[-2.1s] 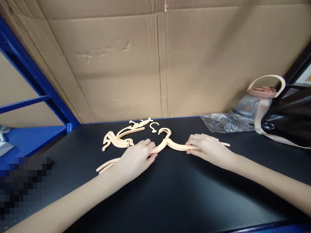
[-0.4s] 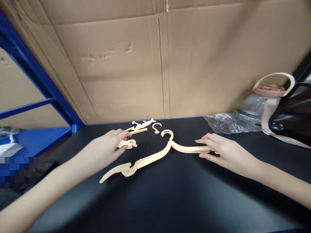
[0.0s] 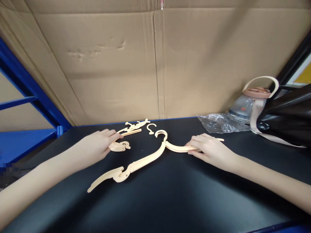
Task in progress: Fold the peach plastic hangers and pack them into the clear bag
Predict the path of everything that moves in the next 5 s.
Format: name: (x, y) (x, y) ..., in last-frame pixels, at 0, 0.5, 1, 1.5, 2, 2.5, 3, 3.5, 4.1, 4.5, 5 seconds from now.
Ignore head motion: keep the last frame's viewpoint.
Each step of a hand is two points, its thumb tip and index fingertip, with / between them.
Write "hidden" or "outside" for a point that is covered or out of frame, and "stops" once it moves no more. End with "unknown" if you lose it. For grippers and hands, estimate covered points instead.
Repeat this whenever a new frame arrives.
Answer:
peach hanger hook: (151, 128) (151, 128) (148, 127) (157, 104) (190, 132) (189, 140) (187, 144) (182, 148) (184, 148) (182, 149) (188, 145)
peach hanger arm: (138, 125) (138, 125) (138, 125) (138, 125) (138, 125) (138, 125) (138, 125) (138, 125) (136, 121) (126, 109) (142, 127)
peach notched hanger end piece: hidden hidden (128, 126) (141, 122) (130, 126) (126, 128) (125, 127) (118, 133) (119, 136) stops
left hand: (110, 144)/(123, 139) (141, 126)/(139, 124) (134, 127)/(132, 120) (150, 126)/(153, 123) (135, 134)/(134, 131) (136, 133)/(129, 133) (131, 131)/(126, 132) (123, 127)/(118, 131) (145, 118)/(141, 122) (128, 93)/(130, 100) (146, 131)/(139, 135)
right hand: (189, 149)/(188, 151) (173, 134)/(172, 130) (145, 135)/(153, 133) (158, 112)/(159, 118) (189, 138)/(185, 139) (185, 150)/(184, 150) (184, 153)/(182, 153) (180, 156)/(179, 156) (182, 157)/(179, 156) (181, 156)/(177, 157) (183, 160)/(184, 155)

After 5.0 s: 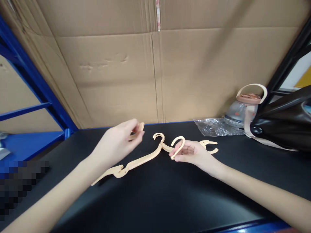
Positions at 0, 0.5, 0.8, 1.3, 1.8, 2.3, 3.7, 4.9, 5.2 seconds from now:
peach hanger hook: (179, 146) (187, 144) (185, 155) (181, 149) (175, 159) (182, 153) (172, 158) (178, 155) (178, 155)
peach hanger arm: (138, 129) (155, 173) (148, 167) (148, 167) (148, 170) (148, 168) (150, 172) (153, 166) (152, 165)
left hand: (143, 133)/(138, 137) (167, 176)/(165, 181) (163, 171)/(161, 174) (163, 170)/(161, 174) (165, 174)/(165, 177) (167, 173)/(162, 172) (175, 186)/(172, 188) (171, 175)/(166, 177) (169, 173)/(164, 176)
right hand: (175, 159)/(176, 155) (176, 158)/(177, 154) (175, 168)/(174, 164) (175, 164)/(172, 163) (172, 175)/(172, 174) (175, 166)/(174, 167) (169, 174)/(170, 172) (176, 170)/(174, 169) (174, 169)/(174, 168)

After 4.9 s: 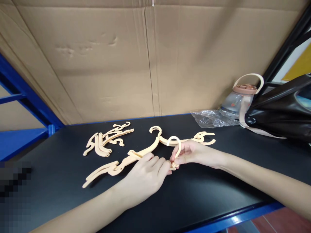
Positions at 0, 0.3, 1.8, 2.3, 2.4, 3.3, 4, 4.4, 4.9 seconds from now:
peach hanger hook: (177, 148) (176, 148) (189, 132) (183, 135) (181, 140) hidden (155, 136) (145, 126) (140, 129)
peach hanger arm: (150, 161) (149, 160) (159, 166) (155, 166) (156, 169) (159, 167) (141, 184) (143, 162) (139, 161)
peach hanger arm: (119, 134) (119, 134) (119, 134) (119, 134) (119, 136) (176, 150) (185, 146) (187, 137) (176, 153)
left hand: (169, 169)/(164, 171) (168, 167)/(162, 170) (134, 127)/(137, 122) (113, 139)/(108, 138) (113, 140)/(110, 139) (167, 163)/(166, 161) (173, 158)/(168, 166) (154, 140)/(156, 151) (159, 143)/(158, 142)
right hand: (175, 164)/(173, 162) (172, 163)/(173, 161) (186, 134)/(181, 147) (179, 136)/(175, 127) (179, 139)/(175, 123) (175, 151)/(171, 162) (183, 149)/(175, 154) (183, 150)/(172, 140) (177, 157)/(172, 151)

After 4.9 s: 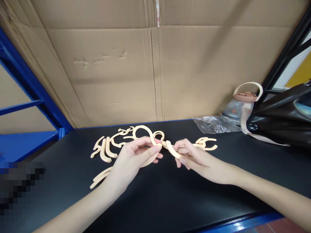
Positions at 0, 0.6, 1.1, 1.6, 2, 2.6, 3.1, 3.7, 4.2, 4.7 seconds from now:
peach hanger hook: (147, 133) (167, 138) (169, 140) (172, 144) (173, 146) (178, 125) (197, 130) (204, 124) (191, 125) (192, 124)
peach hanger arm: (145, 162) (152, 172) (152, 173) (148, 166) (149, 168) (153, 154) (166, 157) (169, 142) (170, 150) (175, 160)
peach hanger arm: (179, 156) (186, 161) (187, 163) (187, 163) (188, 161) (185, 154) (204, 163) (202, 155) (193, 145) (195, 145)
peach notched hanger end piece: (131, 138) (131, 138) (131, 138) (131, 138) (131, 138) (131, 138) (131, 138) (131, 138) (138, 139) (149, 147)
left hand: (164, 146)/(162, 145) (171, 155)/(170, 169) (171, 157)/(177, 163) (170, 160)/(172, 168) (169, 158)/(175, 163) (161, 151)/(160, 157) (163, 154)/(164, 156) (137, 139)/(138, 138) (145, 141)/(140, 144) (150, 155)/(149, 156)
right hand: (180, 160)/(175, 154) (179, 163)/(183, 168) (178, 168)/(180, 171) (176, 166)/(179, 169) (175, 164)/(177, 167) (178, 151)/(180, 141) (180, 152)/(178, 155) (184, 143)/(177, 142) (183, 143)/(181, 139) (189, 140)/(186, 139)

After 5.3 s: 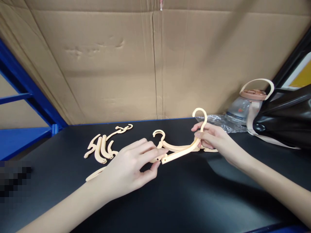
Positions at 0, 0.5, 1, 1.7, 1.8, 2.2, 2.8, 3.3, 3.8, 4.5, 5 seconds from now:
peach hanger hook: (203, 117) (201, 117) (197, 121) (169, 220) (176, 202) (183, 182) (216, 138) (213, 133) (219, 131) (224, 136) (226, 137)
peach hanger arm: (182, 153) (179, 153) (176, 152) (158, 225) (170, 218) (175, 211) (184, 176) (185, 162) (186, 161) (186, 164) (186, 166)
peach hanger arm: (205, 144) (203, 143) (200, 144) (203, 198) (200, 189) (202, 172) (231, 181) (229, 167) (229, 162) (235, 170) (234, 172)
peach notched hanger end piece: (153, 157) (150, 156) (149, 156) (151, 177) (151, 180) (149, 188) (153, 184) (154, 160) (155, 163) (155, 166) (155, 169)
left hand: (156, 160)/(169, 154) (160, 163)/(164, 153) (158, 159)/(157, 151) (161, 169)/(156, 172) (162, 184)/(158, 181) (151, 191)/(148, 193) (163, 179)/(159, 181) (160, 160)/(166, 157) (163, 168)/(167, 164) (162, 167)/(162, 172) (159, 167)/(160, 171)
right hand: (194, 133)/(193, 132) (192, 133)/(196, 136) (190, 133)/(189, 136) outside/(164, 228) outside/(165, 218) (185, 178)/(173, 174) (178, 186)/(175, 174) (188, 167)/(183, 166) (187, 164)/(186, 167) (185, 166)/(185, 169) (181, 167)/(182, 170)

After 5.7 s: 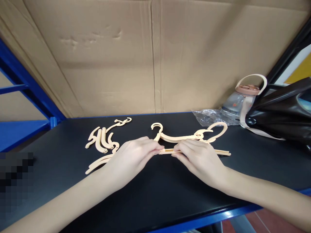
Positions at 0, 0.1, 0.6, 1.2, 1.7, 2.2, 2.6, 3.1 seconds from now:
peach hanger hook: (221, 129) (221, 128) (232, 126) (220, 125) (215, 131) (216, 130) (212, 133) (209, 134)
peach hanger arm: (181, 151) (181, 151) (184, 146) (182, 151) (183, 152) (183, 154) (182, 161) (180, 160)
peach hanger arm: (217, 152) (218, 152) (222, 148) (216, 147) (221, 150) (222, 152) (218, 154) (219, 157)
peach notched hanger end piece: (154, 151) (154, 151) (155, 148) (153, 157) (152, 158) (148, 160) (149, 169) (149, 167)
left hand: (158, 150)/(162, 152) (158, 150)/(161, 154) (159, 149)/(162, 150) (163, 151)/(171, 153) (165, 151)/(171, 148) (164, 148)/(167, 164) (165, 163)/(165, 174) (163, 163)/(163, 172)
right hand: (176, 151)/(178, 156) (176, 151)/(178, 155) (179, 147)/(182, 151) (176, 153)/(181, 155) (175, 154)/(181, 157) (177, 158)/(183, 160) (176, 166)/(181, 166) (171, 165)/(177, 164)

